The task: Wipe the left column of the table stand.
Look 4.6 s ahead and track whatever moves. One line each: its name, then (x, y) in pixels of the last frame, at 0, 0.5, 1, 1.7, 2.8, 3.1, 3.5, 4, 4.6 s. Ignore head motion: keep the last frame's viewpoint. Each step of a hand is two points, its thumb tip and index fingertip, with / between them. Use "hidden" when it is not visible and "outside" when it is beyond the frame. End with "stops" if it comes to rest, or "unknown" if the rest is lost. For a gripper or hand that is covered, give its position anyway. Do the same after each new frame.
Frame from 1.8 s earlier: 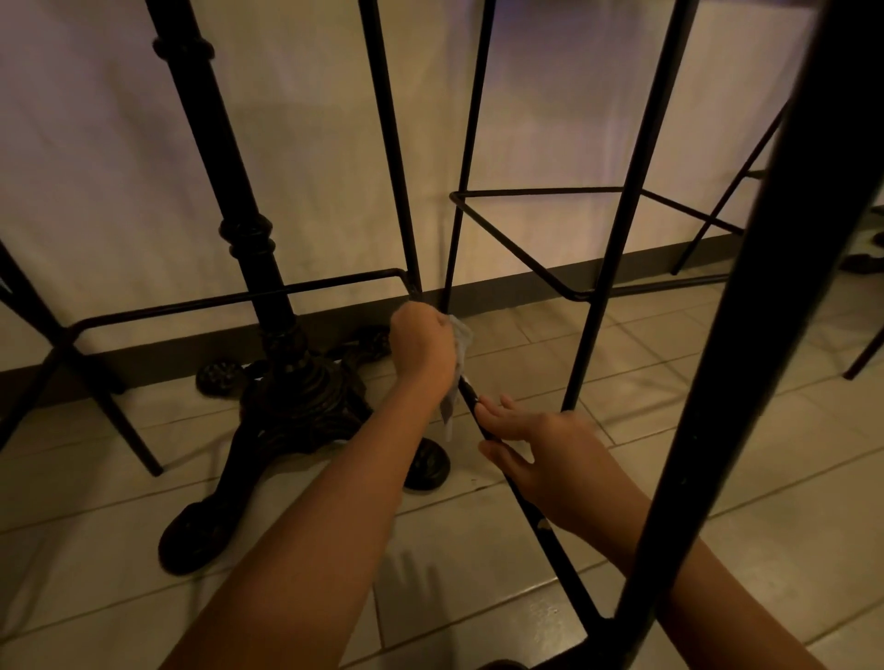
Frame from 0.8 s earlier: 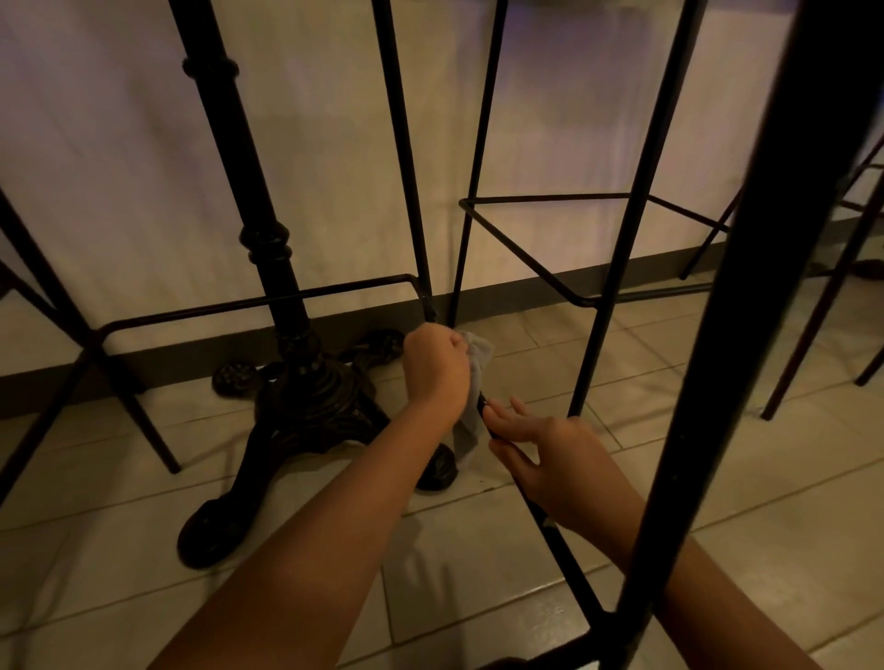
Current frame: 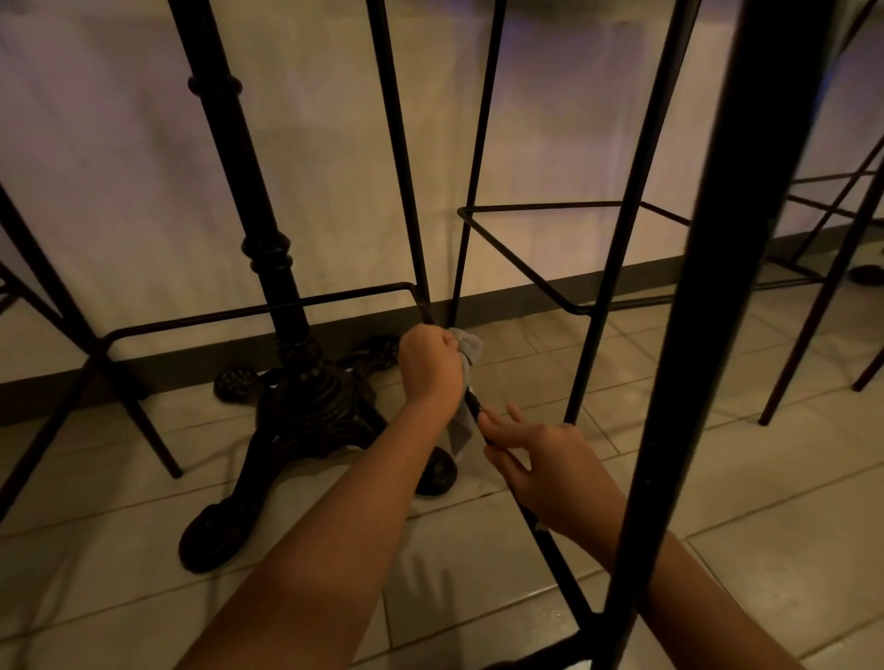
gray cleaning cloth: (466, 366) (479, 405) (504, 449) (481, 403) (449, 343) (465, 355) (499, 430) (496, 438) (524, 485)
left hand: (443, 333)/(451, 338) (459, 353)/(461, 359) (484, 398)/(484, 393) (466, 362)/(464, 368) (437, 307)/(430, 312) (445, 332)/(444, 344) (473, 388)/(479, 392) (478, 387)/(480, 396) (510, 437)/(507, 434)
right hand: (481, 439)/(465, 397) (500, 470)/(491, 463) (501, 469)/(495, 473) (503, 469)/(498, 474) (496, 470)/(491, 450) (501, 468)/(494, 458) (504, 474)/(496, 486) (587, 466)/(553, 440) (639, 551)/(641, 436)

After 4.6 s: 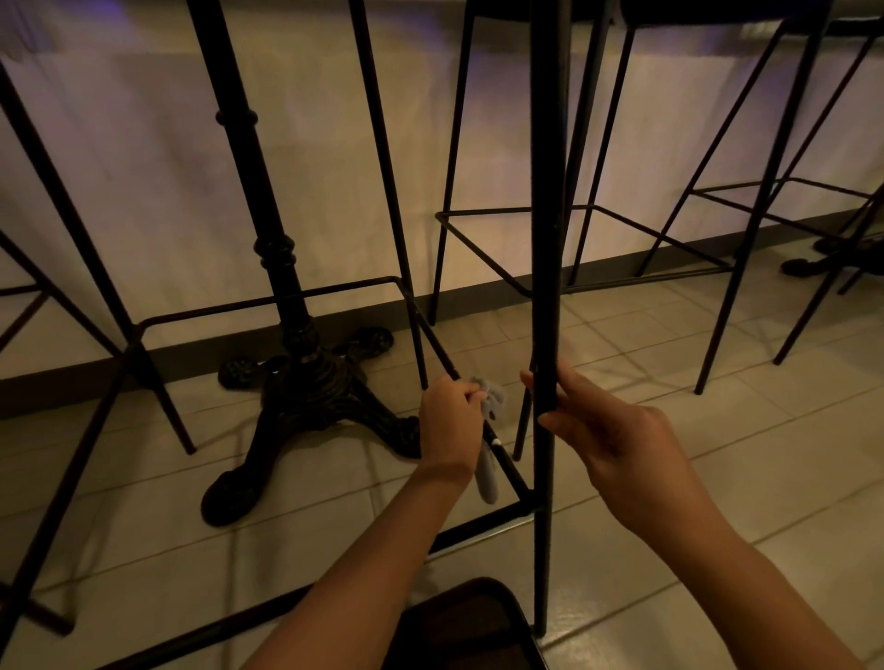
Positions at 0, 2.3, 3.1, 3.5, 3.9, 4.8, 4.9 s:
gray cleaning cloth: (488, 421) (504, 427) (475, 426) (502, 482) (474, 453) (458, 413) (446, 397)
left hand: (476, 385)/(475, 385) (494, 408)/(505, 420) (474, 403)/(484, 394) (511, 448)/(526, 449) (503, 405)/(502, 410) (473, 388)/(481, 393) (457, 368)/(467, 373)
right hand: (543, 421)/(534, 344) (541, 428)/(538, 352) (534, 428)/(534, 346) (534, 431)/(540, 349) (534, 427)/(540, 348) (529, 434)/(533, 348) (528, 433)/(544, 340)

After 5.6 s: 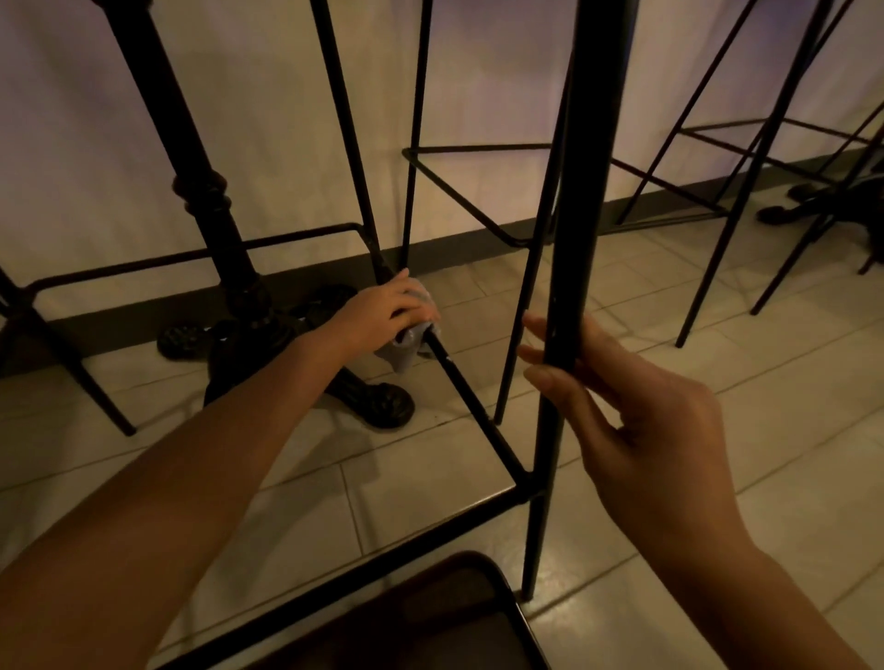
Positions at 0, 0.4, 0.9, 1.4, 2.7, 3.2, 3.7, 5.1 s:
gray cleaning cloth: (406, 340) (388, 310) (426, 371) (469, 438) (465, 347) (449, 337) (433, 327) (493, 430)
left hand: (421, 313)/(435, 315) (396, 280)/(410, 287) (437, 332)/(449, 344) (483, 399)/(501, 415) (461, 362)/(437, 345) unknown
right hand: (537, 374)/(532, 290) (540, 373)/(540, 298) (540, 365)/(545, 288) (532, 369)/(550, 288) (534, 366)/(542, 296) (537, 367)/(536, 303) (544, 369)/(542, 292) (538, 364)/(528, 321)

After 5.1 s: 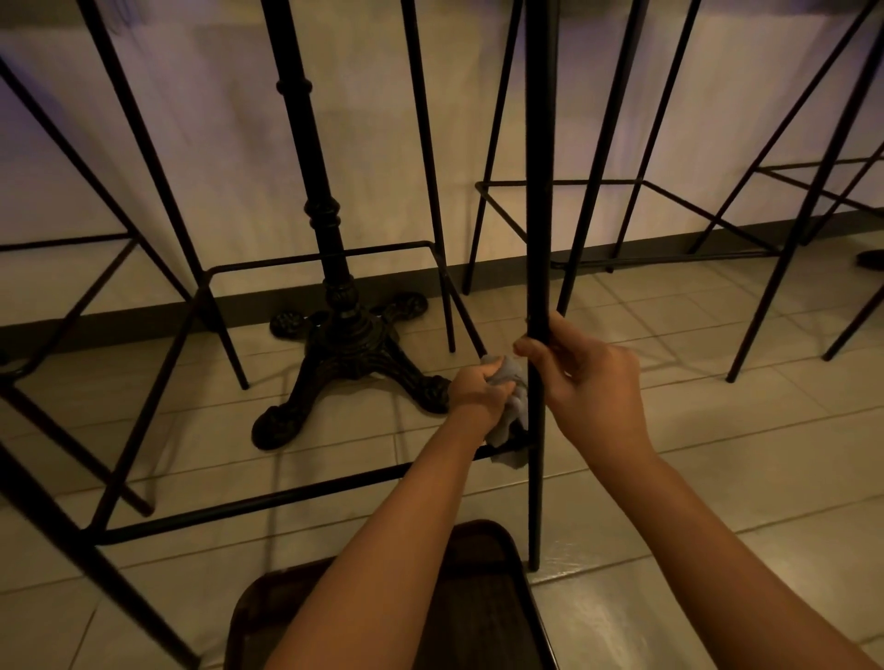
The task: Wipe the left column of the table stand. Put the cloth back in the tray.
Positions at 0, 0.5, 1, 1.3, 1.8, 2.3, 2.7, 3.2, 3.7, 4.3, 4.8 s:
gray cleaning cloth: (510, 403) (505, 441) (487, 360) (503, 398) (488, 356) (476, 344) (458, 327) (407, 387) (357, 448) (341, 515) (385, 481)
left hand: (509, 374)/(512, 364) (508, 397)/(507, 390) (475, 333)/(476, 336) (489, 369)/(494, 366) (463, 322)/(462, 328) (463, 315)/(462, 323) (465, 273)/(457, 263) (374, 291)/(416, 301) (229, 267)/(267, 299) (285, 485)/(302, 444) (284, 435)/(301, 445)
right hand: (525, 338)/(525, 311) (523, 338)/(523, 312) (524, 339)/(525, 306) (524, 340)/(526, 308) (524, 339)/(526, 292) (522, 342)/(525, 297) (520, 331)/(538, 291) (431, 313)/(432, 311) (416, 360)/(390, 376) (411, 432)/(392, 405) (402, 352)/(381, 322)

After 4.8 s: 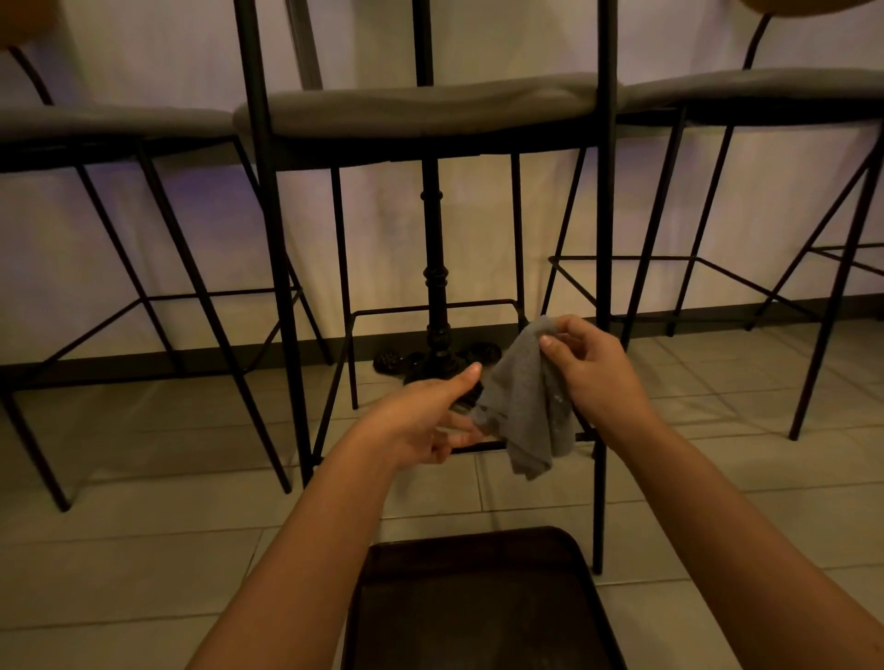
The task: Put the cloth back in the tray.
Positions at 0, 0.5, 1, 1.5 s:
gray cleaning cloth: (526, 398) (521, 365) (505, 398) (499, 508)
left hand: (484, 368)/(475, 388) (479, 343)/(484, 306) (458, 362)/(436, 317) (462, 479)/(461, 474)
right hand: (540, 333)/(528, 321) (557, 290)/(557, 290) (542, 343)/(539, 323) (528, 479)/(531, 441)

